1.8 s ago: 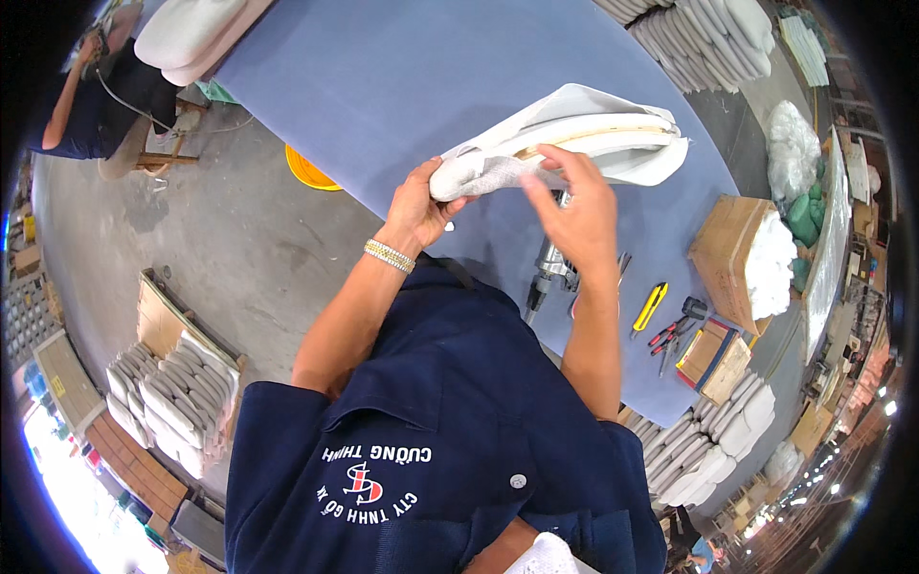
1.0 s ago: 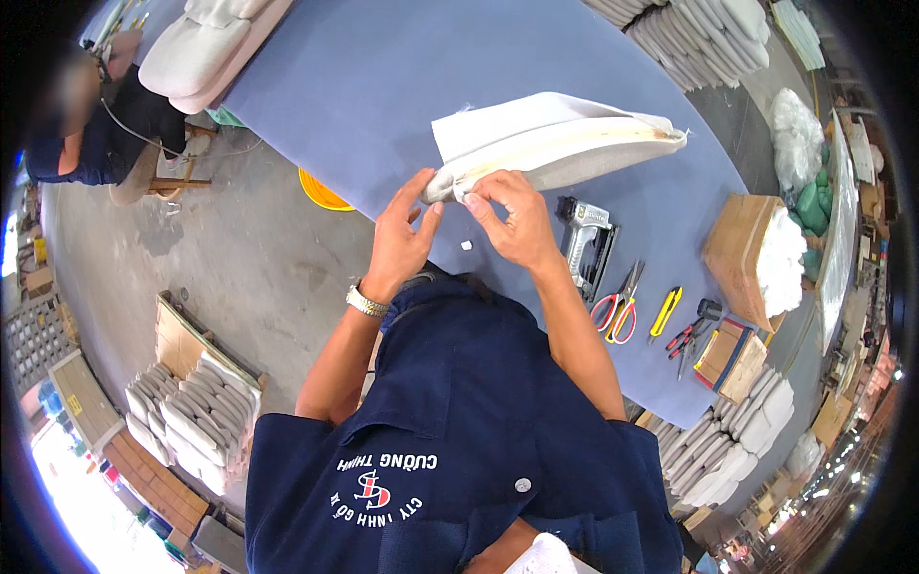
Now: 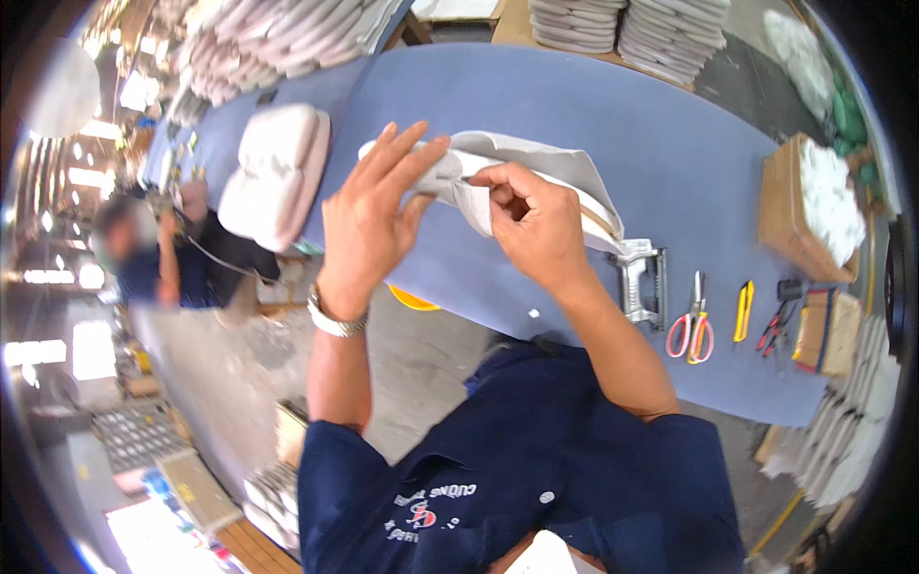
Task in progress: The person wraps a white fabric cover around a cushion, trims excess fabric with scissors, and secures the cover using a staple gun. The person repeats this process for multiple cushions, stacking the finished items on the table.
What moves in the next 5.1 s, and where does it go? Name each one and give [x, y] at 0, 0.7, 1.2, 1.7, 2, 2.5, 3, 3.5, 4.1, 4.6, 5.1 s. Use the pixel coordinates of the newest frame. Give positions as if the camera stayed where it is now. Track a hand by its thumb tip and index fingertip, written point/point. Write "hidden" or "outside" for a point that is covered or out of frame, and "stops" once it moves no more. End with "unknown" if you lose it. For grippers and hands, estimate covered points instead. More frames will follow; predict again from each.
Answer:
white fabric-covered cushion: [520, 169] [550, 148] [556, 183] [514, 165] [522, 178] [514, 180] [513, 182] [522, 183] [523, 184] [524, 180] [529, 173]
red-and-white-handled scissors: [695, 317] [695, 317] [695, 317] [693, 315] [716, 275] [587, 262] [579, 221] [582, 219] [593, 222] [589, 221] [583, 223]
left hand: [420, 194]/[443, 143] [500, 147]/[500, 83] [465, 134]/[464, 121] [462, 140]/[455, 135] [465, 156]/[452, 152] [464, 181]/[452, 179] [484, 207]/[480, 206] [486, 206]/[477, 208] [483, 201]/[469, 199] [489, 208]/[482, 206] [482, 196]/[477, 190]
right hand: [484, 204]/[476, 180] [511, 133]/[518, 144] [635, 254]/[642, 238] [686, 337]/[704, 321] [698, 299]/[713, 273] [564, 313]/[556, 252] [577, 277]/[565, 222] [571, 265]/[578, 227] [600, 274]/[575, 242] [572, 264]/[580, 244] [569, 261]/[572, 248]

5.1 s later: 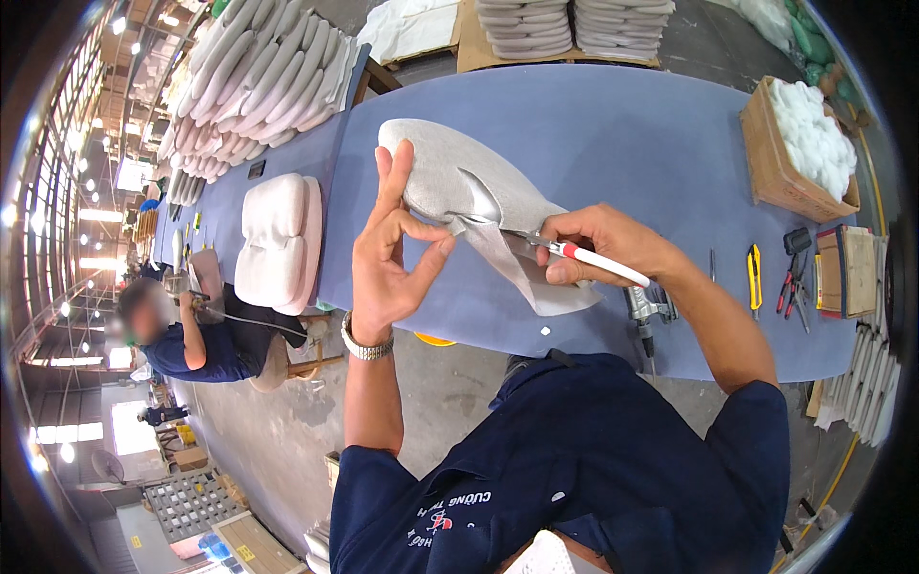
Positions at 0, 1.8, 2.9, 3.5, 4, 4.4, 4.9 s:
white fabric-covered cushion: [488, 210] [498, 207] [495, 201] [491, 200] [491, 197] [491, 196] [498, 193]
left hand: [451, 242]/[443, 239] [450, 252]/[462, 245] [450, 255]/[461, 248] [443, 252]/[451, 249] [429, 253]/[435, 252] [437, 251]/[448, 251] [442, 232]/[446, 153]
right hand: [543, 285]/[550, 268] [538, 289]/[541, 261] [544, 282]/[538, 253] [530, 286]/[536, 258] [534, 282]/[532, 260] [528, 287]/[533, 259] [542, 296]/[538, 265]

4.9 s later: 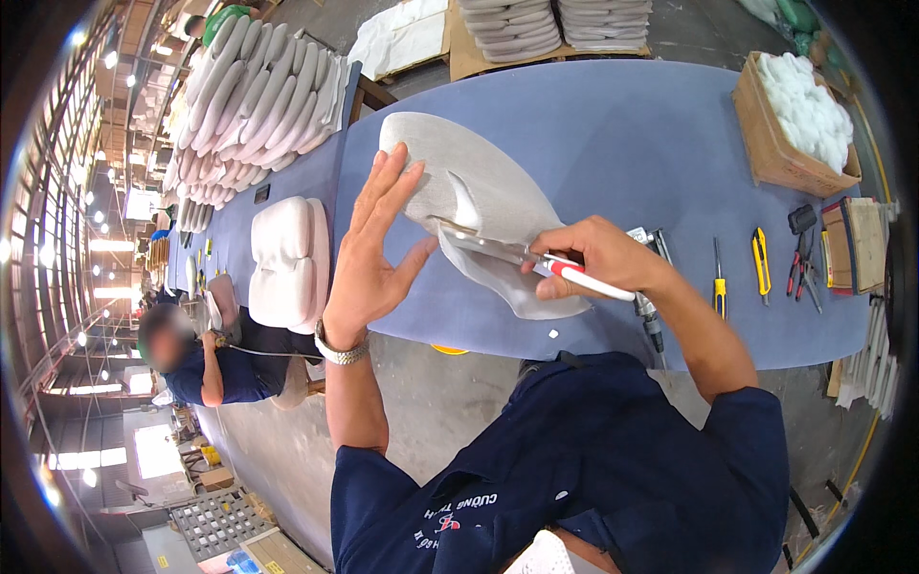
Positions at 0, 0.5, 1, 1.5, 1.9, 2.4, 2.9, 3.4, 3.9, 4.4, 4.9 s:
white fabric-covered cushion: [482, 207] [490, 240] [471, 238] [474, 277] [425, 239] [486, 200] [481, 204] [477, 205] [477, 209] stops
red-and-white-handled scissors: [534, 260] [703, 250] [729, 268] stops
left hand: [433, 249]/[427, 173] [436, 261]/[409, 211] [453, 261]/[415, 233] [472, 328]/[434, 278] [405, 242]/[390, 221] [482, 285]/[465, 257] [465, 294]/[451, 272] [459, 289]/[446, 264] [463, 296]/[450, 269] [471, 303]/[458, 276] [473, 304]/[457, 278]
right hand: [535, 303]/[532, 272] [696, 260]/[707, 238] [636, 218]/[634, 185] [500, 293]/[504, 272] [417, 204]/[430, 200] [478, 277]/[481, 263] [472, 287]/[470, 280] [465, 291]/[461, 284] [458, 286]/[461, 274] [463, 285]/[473, 280] [464, 275]/[474, 275]

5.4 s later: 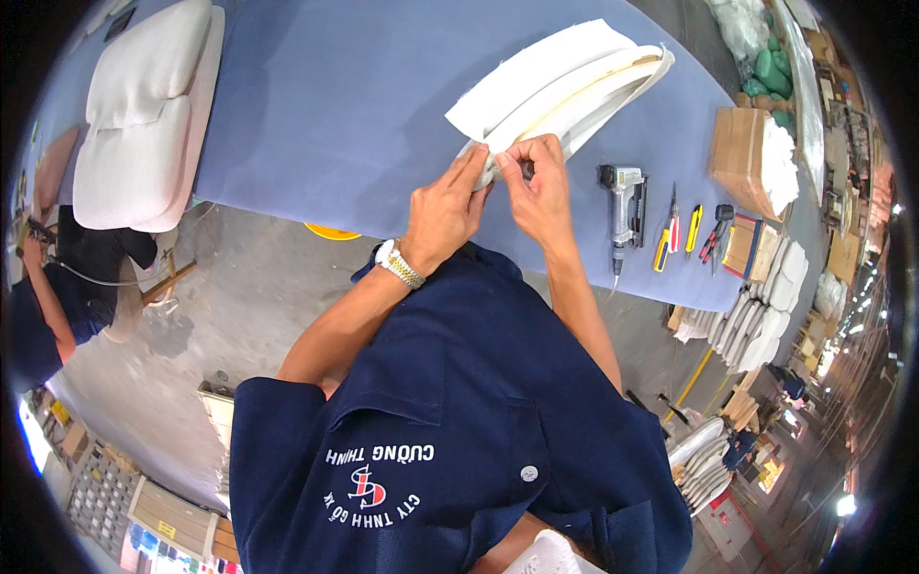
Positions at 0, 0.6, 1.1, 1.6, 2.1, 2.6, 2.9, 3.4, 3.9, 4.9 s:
silver pneumatic staple gun: [625, 205] [625, 205] [625, 205] [612, 186] [624, 194] [570, 199] [540, 194] [533, 192] [530, 198] [529, 204]
left hand: [483, 187]/[484, 145] [472, 175]/[469, 135] [486, 173]/[471, 141] [473, 168]/[459, 140] [479, 176]/[467, 147] [478, 175]/[458, 142] [477, 178]/[471, 140] [475, 178]/[476, 140] [472, 177]/[474, 138] [474, 185]/[476, 144]
right hand: [498, 158]/[507, 160] [491, 168]/[497, 154] [503, 176]/[509, 160] [606, 201]/[628, 189] [621, 189]/[630, 181] [544, 214]/[552, 196] [520, 214]/[529, 193] [519, 212]/[526, 190] [518, 221]/[523, 193] [514, 228]/[517, 195]

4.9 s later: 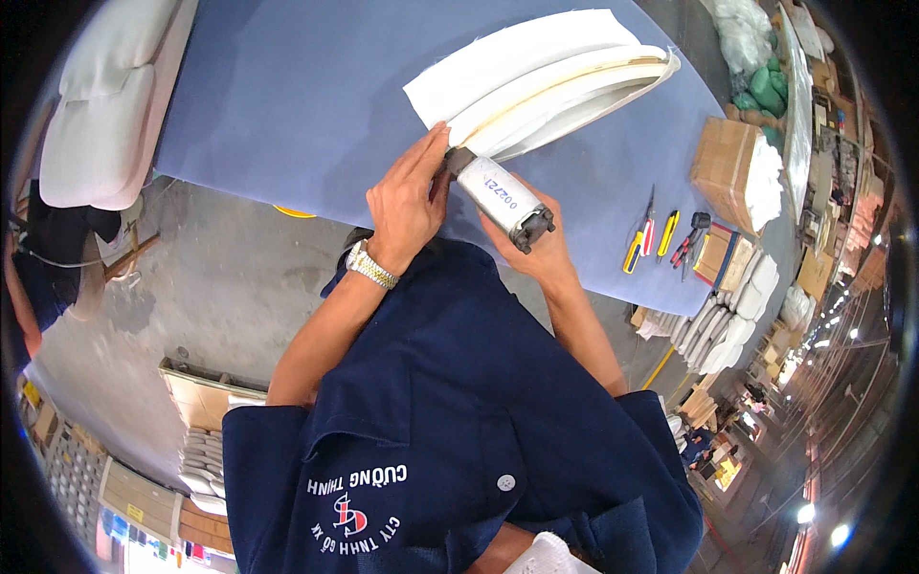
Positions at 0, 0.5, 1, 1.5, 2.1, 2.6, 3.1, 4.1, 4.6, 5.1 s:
white fabric-covered cushion: [538, 86] [538, 81] [539, 87] [544, 108] [554, 122] [539, 153] [519, 152] [539, 139] [542, 132] [527, 143]
silver pneumatic staple gun: [498, 197] [501, 197] [498, 201] [512, 227] [596, 216] [609, 230] stops
left hand: [441, 172]/[447, 128] [441, 164]/[441, 119] [439, 177]/[448, 129] [459, 195]/[451, 143] [451, 202]/[440, 163] [452, 241]/[443, 205] [409, 142]/[401, 145] [498, 234]/[485, 181] [535, 218]/[525, 148] [623, 90]/[604, 41]
right hand: [479, 221]/[486, 187] [483, 216]/[489, 187] [483, 226]/[486, 191] [489, 241]/[499, 221] [578, 220]/[596, 208] [608, 153]/[614, 144] [602, 143]/[599, 135] [582, 109]/[559, 111] [571, 109]/[543, 122] [574, 111]/[548, 118]

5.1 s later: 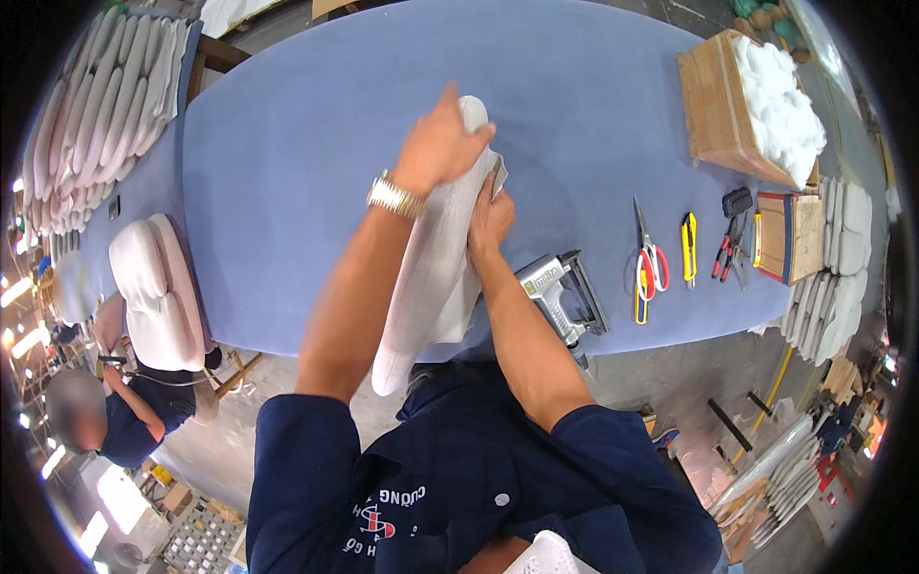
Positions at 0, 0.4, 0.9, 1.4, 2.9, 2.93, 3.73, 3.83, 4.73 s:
white fabric-covered cushion: [437, 247] [444, 230] [440, 230] [450, 228] [398, 240] [402, 242] [357, 262] [355, 263] [371, 280]
left hand: [490, 133]/[445, 88] [454, 259]/[406, 200] [417, 348]/[376, 319] [421, 344]/[384, 316] [387, 309]/[405, 290] [389, 311]/[408, 291] [382, 354]/[356, 341] [393, 353]/[358, 343] [414, 356]/[375, 347]
right hand: [491, 171]/[481, 188] [492, 163]/[485, 171] [482, 203]/[474, 203] [477, 232]/[473, 238] [434, 285]/[455, 294] [436, 289]/[457, 296] [340, 321]/[379, 319] [342, 319]/[381, 316] [373, 337]/[403, 328]

